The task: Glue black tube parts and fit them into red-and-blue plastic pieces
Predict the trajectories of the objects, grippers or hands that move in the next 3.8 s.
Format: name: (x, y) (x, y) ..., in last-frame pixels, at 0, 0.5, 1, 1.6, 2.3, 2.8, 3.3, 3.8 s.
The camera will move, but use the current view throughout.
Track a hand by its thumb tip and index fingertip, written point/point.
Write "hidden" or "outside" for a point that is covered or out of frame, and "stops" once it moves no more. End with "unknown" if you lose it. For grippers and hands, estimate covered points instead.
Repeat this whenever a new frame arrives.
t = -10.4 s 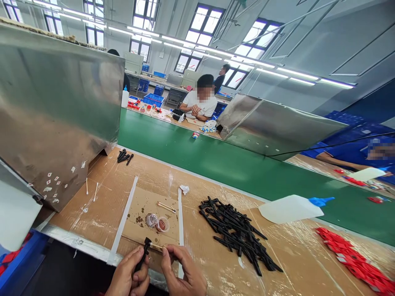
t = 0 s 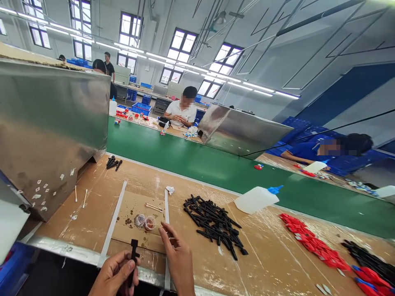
black plastic tube part: (133, 257) (131, 255) (131, 248) (131, 248) (131, 249) stops
wooden cotton swab: (154, 225) (153, 226) (156, 227) (147, 236) (143, 237) stops
left hand: (134, 258)/(138, 267) (130, 254)/(134, 262) (132, 242)/(137, 254) (131, 241)/(135, 256) (132, 241)/(135, 257) stops
right hand: (161, 229)/(161, 223) (158, 228)/(155, 226) (163, 227)/(162, 224) (154, 241)/(153, 238) (149, 241)/(148, 238) stops

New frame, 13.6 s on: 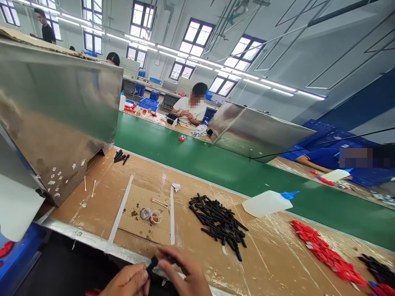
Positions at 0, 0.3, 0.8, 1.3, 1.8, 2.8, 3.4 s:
black plastic tube part: (151, 266) (139, 248) (137, 238) stops
wooden cotton swab: (157, 217) (157, 217) (158, 215) (164, 218) (151, 230) stops
left hand: (146, 264)/(145, 288) (139, 243)/(142, 259) (139, 231)/(141, 247) stops
right hand: (162, 257)/(159, 245) (166, 221)/(166, 216) (163, 217)/(163, 214) (170, 220)/(171, 217) (158, 236)/(158, 229) stops

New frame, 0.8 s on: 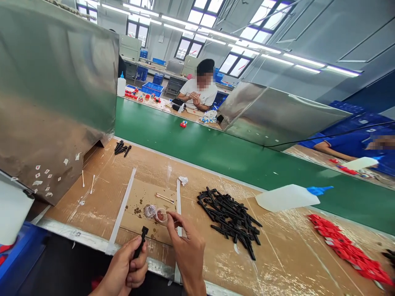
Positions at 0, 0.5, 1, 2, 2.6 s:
wooden cotton swab: (164, 215) (170, 218) (155, 232) stops
right hand: (169, 218)/(169, 214) (178, 221)/(178, 217) (163, 239)/(163, 232) stops

